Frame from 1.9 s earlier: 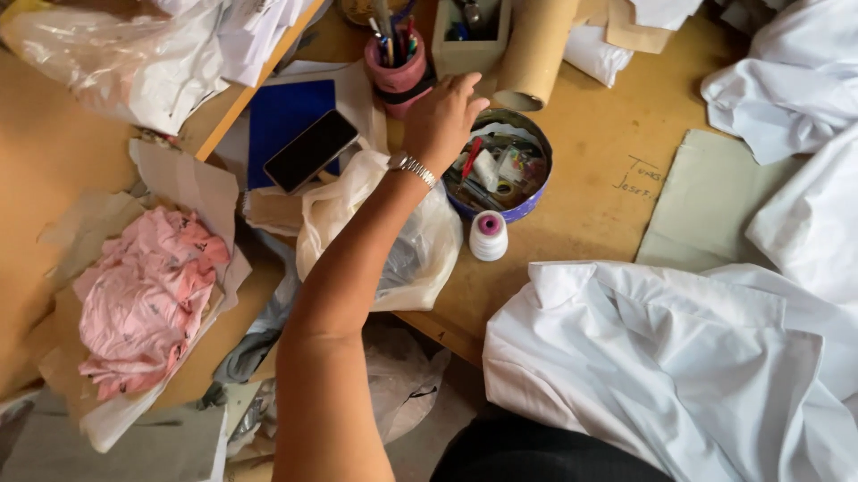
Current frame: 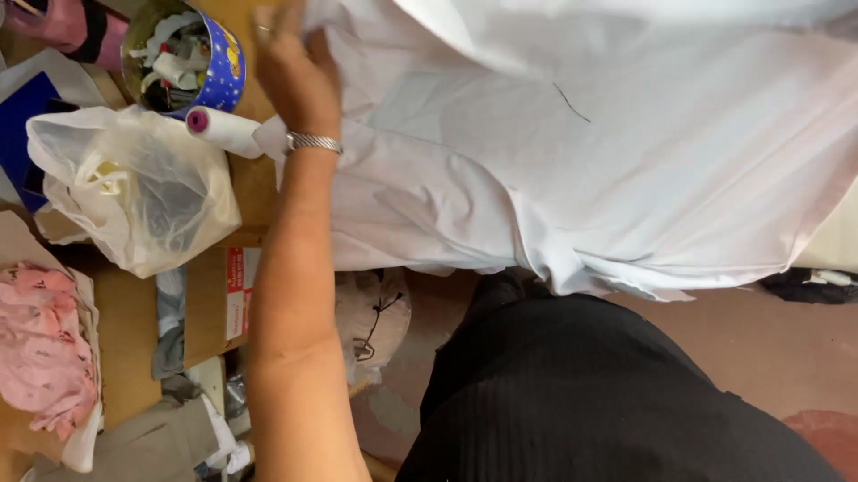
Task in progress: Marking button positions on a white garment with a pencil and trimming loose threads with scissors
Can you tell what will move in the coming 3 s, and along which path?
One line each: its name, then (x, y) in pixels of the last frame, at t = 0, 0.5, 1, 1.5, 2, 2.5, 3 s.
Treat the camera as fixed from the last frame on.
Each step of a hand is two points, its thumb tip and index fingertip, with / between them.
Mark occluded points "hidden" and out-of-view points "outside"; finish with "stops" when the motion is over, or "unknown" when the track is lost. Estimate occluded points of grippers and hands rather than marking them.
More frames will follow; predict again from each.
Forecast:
white jacket with pockets: (576, 147) (544, 128) (544, 153) (532, 158) (524, 184) (521, 157) (514, 165)
left hand: (314, 39)/outside (393, 173)/(382, 132) (324, 188)/(326, 176) (307, 220)/(276, 205) (297, 239)/(294, 238) (269, 244)/(271, 248) (268, 236)/(260, 235)

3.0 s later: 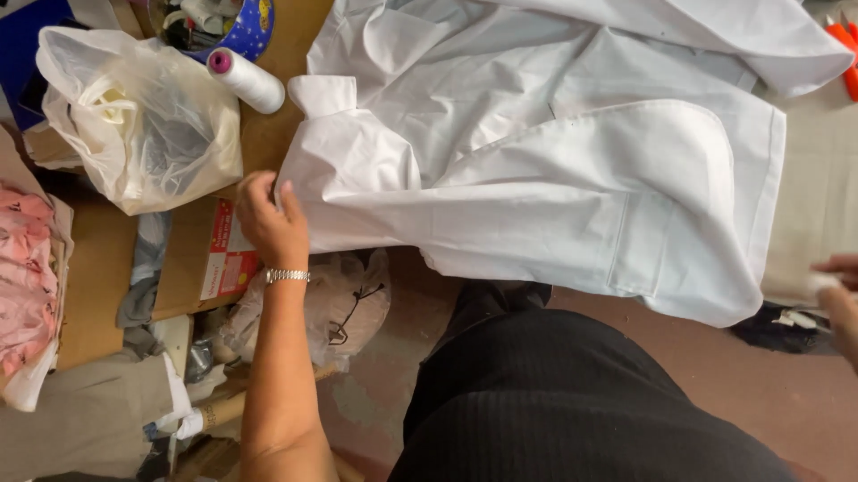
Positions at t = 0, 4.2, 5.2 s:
white jacket with pockets: (536, 154) (524, 93) (574, 97)
left hand: (281, 181)/(273, 178) (347, 33)/(366, 22) (487, 65)/(500, 63)
right hand: (828, 290)/(817, 269) (694, 154)/(687, 132) outside

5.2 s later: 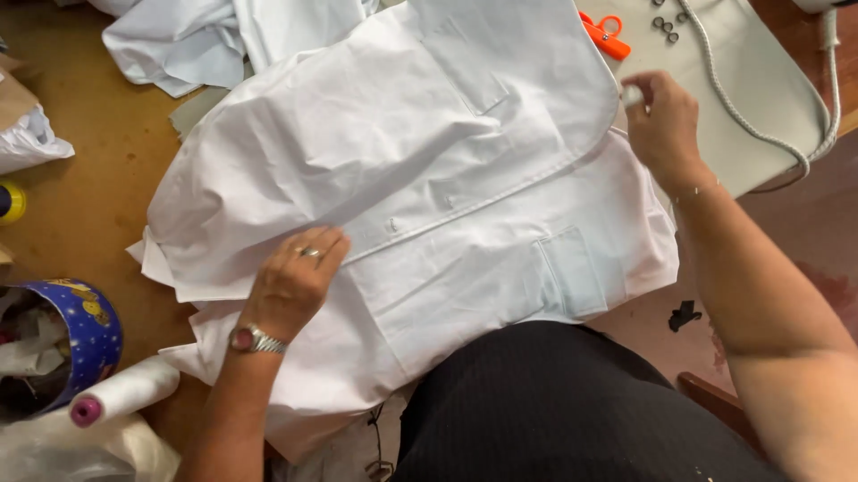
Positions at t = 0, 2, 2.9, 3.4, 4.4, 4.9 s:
white jacket with pockets: (422, 214) (419, 214) (409, 234) (368, 260) (352, 218) (311, 234)
left hand: (335, 250)/(345, 243) (252, 279)/(259, 272) (324, 289)/(340, 286) (66, 290)/(66, 269) (48, 379)/(55, 381) (95, 261)/(88, 235)

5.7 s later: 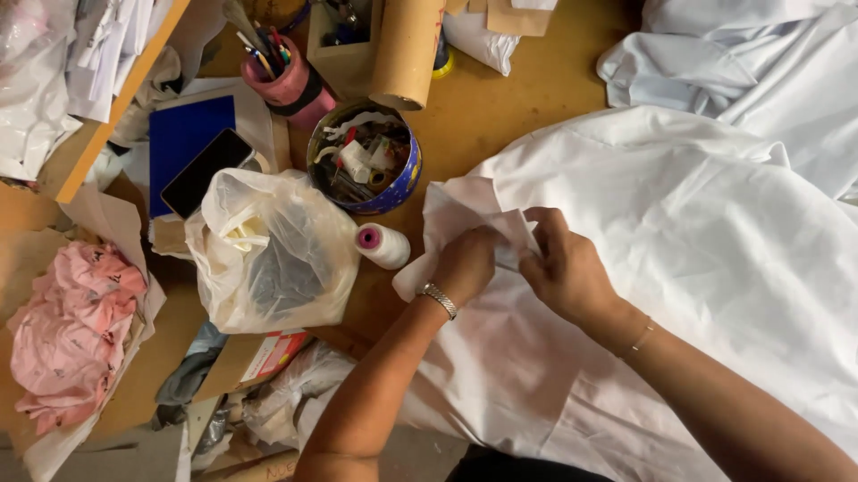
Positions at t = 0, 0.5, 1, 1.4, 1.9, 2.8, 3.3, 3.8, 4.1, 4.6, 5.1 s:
white jacket with pockets: (657, 295) (668, 287) (647, 304) (577, 323) (577, 348) (565, 358) (562, 371) (572, 348) (609, 363) (658, 382) (669, 381)
left hand: (483, 245)/(507, 241) (495, 183)/(502, 185) (488, 246)/(481, 246) (402, 338)/(388, 319) (384, 352)/(373, 348) (396, 294)/(394, 294) (374, 303)/(380, 279) (403, 285)/(390, 279) (455, 345)/(449, 305) (563, 335)/(582, 337) (521, 308)/(546, 299)
right hand: (529, 260)/(527, 217) (534, 275)/(531, 236) (567, 251)/(569, 215) (494, 380)/(481, 347) (475, 384)/(478, 327) (461, 310)/(452, 291) (476, 286)/(446, 299) (456, 320)/(437, 293) (478, 417)/(463, 368) (687, 459)/(718, 406) outside

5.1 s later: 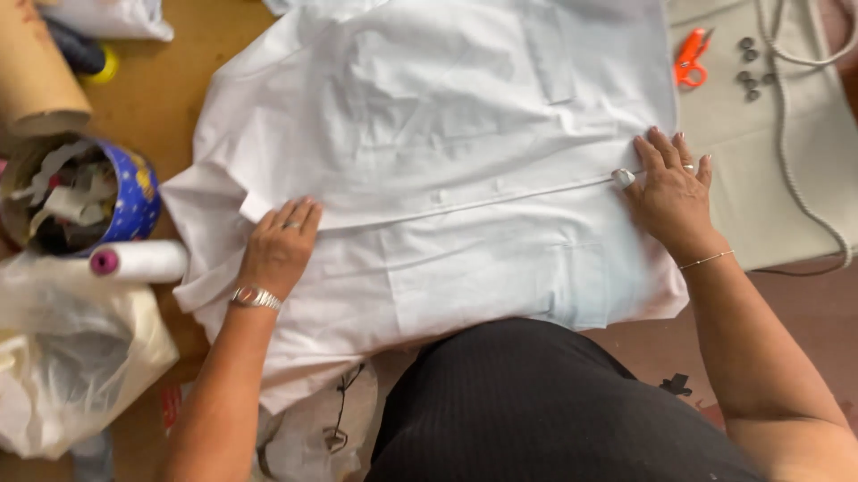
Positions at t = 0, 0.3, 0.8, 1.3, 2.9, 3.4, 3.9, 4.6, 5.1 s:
white jacket with pockets: (442, 201) (453, 186) (463, 172) (461, 166) (456, 198) (434, 197) (463, 196) (445, 172) (443, 174)
left hand: (307, 225)/(319, 205) (340, 189)/(309, 161) (388, 10)/outside outside (222, 206)/(234, 204) (236, 195)/(257, 202) (250, 163)/(262, 150) (413, 180)/(415, 181) (420, 208)/(421, 205)
right hand: (620, 174)/(635, 141) (700, 120)/(686, 91) outside outside (619, 174)/(599, 158) unknown

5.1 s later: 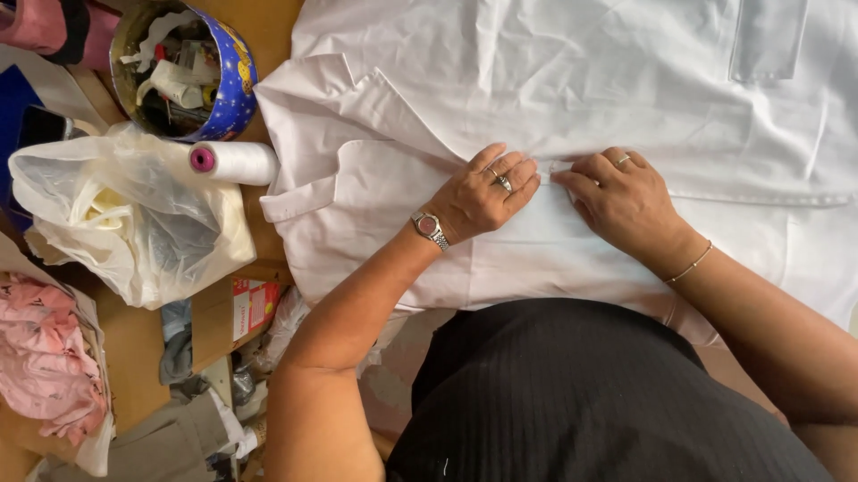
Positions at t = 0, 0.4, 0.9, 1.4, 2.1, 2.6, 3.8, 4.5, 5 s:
white jacket with pockets: (576, 147) (575, 168) (587, 152) (570, 163) (571, 168) (584, 172) (581, 167) (522, 170) (515, 174)
left hand: (533, 182)/(537, 178) (423, 129)/(436, 142) (363, 79)/(375, 81) (354, 106)/(367, 132) (441, 190)/(460, 150) (536, 180)/(556, 177) (508, 78)/(523, 112) (440, 170)/(474, 158) (375, 178)/(398, 154)
right hand: (577, 179)/(564, 180) (655, 200)/(647, 179) outside/(828, 127) (763, 184)/(739, 181) (694, 211)/(671, 189) (636, 198)/(639, 178) (717, 166)/(672, 155) (660, 193)/(631, 176) (664, 188)/(639, 173)

